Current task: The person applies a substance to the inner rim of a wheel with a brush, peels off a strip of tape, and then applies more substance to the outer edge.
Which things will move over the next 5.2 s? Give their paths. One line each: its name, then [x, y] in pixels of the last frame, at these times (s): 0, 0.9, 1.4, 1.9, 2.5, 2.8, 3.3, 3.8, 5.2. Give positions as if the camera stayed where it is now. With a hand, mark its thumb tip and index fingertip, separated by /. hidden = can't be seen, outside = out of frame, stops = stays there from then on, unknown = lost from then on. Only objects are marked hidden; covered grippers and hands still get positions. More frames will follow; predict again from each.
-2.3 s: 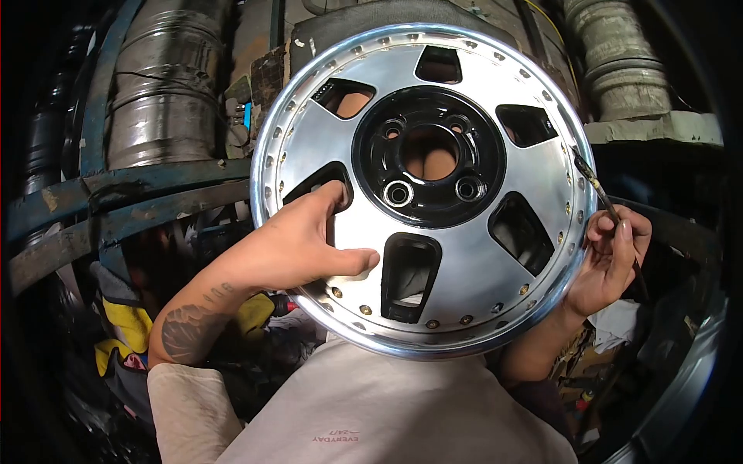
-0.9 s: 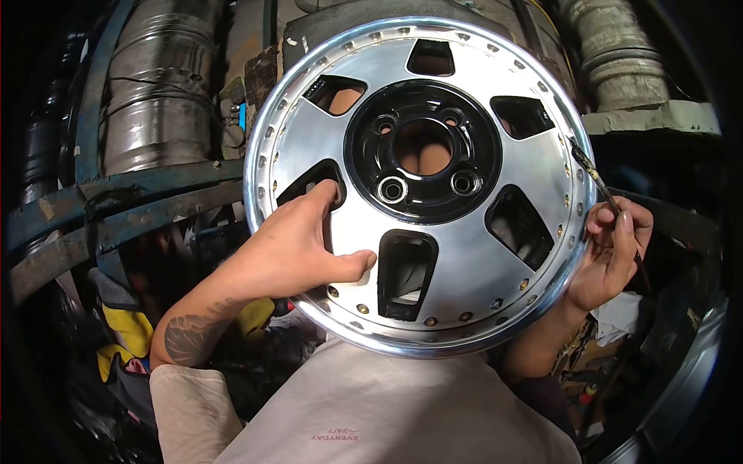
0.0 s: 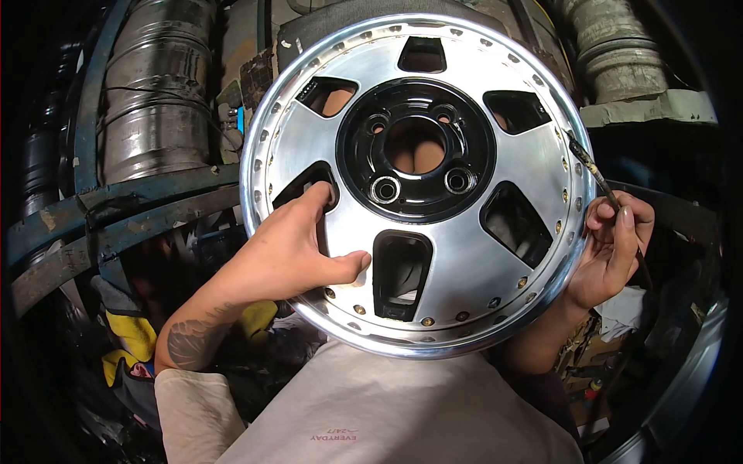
left hand: [359, 257]/[336, 212] [360, 258]/[334, 213] [362, 258]/[335, 215] [361, 258]/[336, 212] [362, 253]/[337, 215] [362, 251]/[338, 215] [363, 253]/[343, 217] [361, 256]/[338, 213] [308, 229]/[286, 213]

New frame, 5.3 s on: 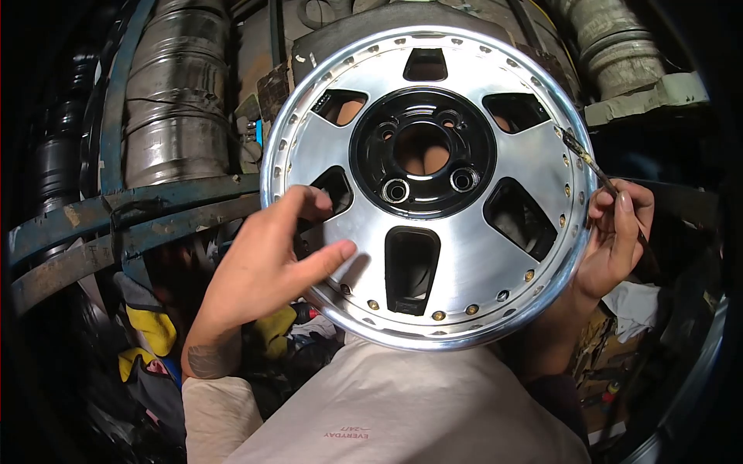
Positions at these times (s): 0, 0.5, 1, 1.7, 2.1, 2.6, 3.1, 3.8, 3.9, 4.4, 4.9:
left hand: [350, 248]/[321, 208] [371, 271]/[338, 208] stops

